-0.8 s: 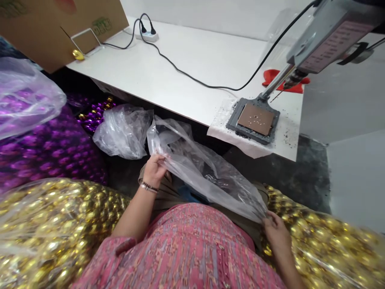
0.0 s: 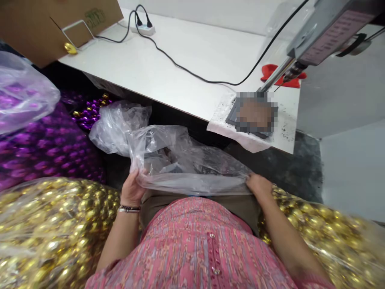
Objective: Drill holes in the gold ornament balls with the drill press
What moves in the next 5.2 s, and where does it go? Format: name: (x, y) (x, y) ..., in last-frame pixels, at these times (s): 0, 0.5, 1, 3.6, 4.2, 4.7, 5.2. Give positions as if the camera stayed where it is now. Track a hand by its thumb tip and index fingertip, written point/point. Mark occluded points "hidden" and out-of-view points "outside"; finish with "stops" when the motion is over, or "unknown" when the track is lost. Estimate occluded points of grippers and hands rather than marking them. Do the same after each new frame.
clear plastic bag: (186, 163) (200, 176) (214, 179) (224, 166) (240, 154) (244, 155) (226, 159)
left hand: (144, 169)/(141, 160) (151, 172)/(139, 157) (196, 151)/(202, 150) (209, 97)/(211, 99) (215, 70)/(212, 63) (211, 147)/(206, 136) (201, 84)/(199, 69)
right hand: (245, 175)/(252, 176) (279, 221)/(277, 217) (283, 221)/(279, 219) (248, 195)/(250, 176) (270, 139)/(260, 148) (314, 131)/(289, 137) (277, 139)/(277, 149)

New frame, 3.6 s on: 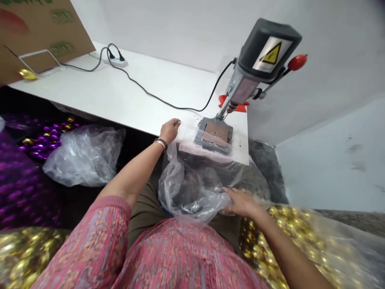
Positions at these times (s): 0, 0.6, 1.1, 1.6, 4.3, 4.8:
clear plastic bag: (199, 183) (206, 173) (212, 172) (199, 177) (204, 170) (203, 170)
left hand: (179, 122)/(180, 123) (178, 103)/(175, 98) (186, 166)/(181, 155) (168, 113)/(165, 101) (193, 140)/(196, 137) (193, 141)/(196, 137)
right hand: (223, 209)/(224, 189) (226, 158)/(223, 164) (251, 150)/(240, 154) (238, 153)/(241, 161) unknown

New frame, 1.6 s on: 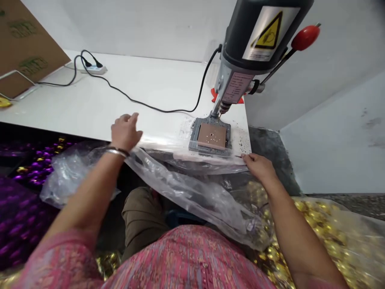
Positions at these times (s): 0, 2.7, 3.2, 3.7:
clear plastic bag: (199, 189) (205, 179) (203, 179) (201, 181)
left hand: (152, 125)/(148, 110) (188, 146)/(191, 141) (188, 147)/(192, 141) (191, 157)/(193, 149)

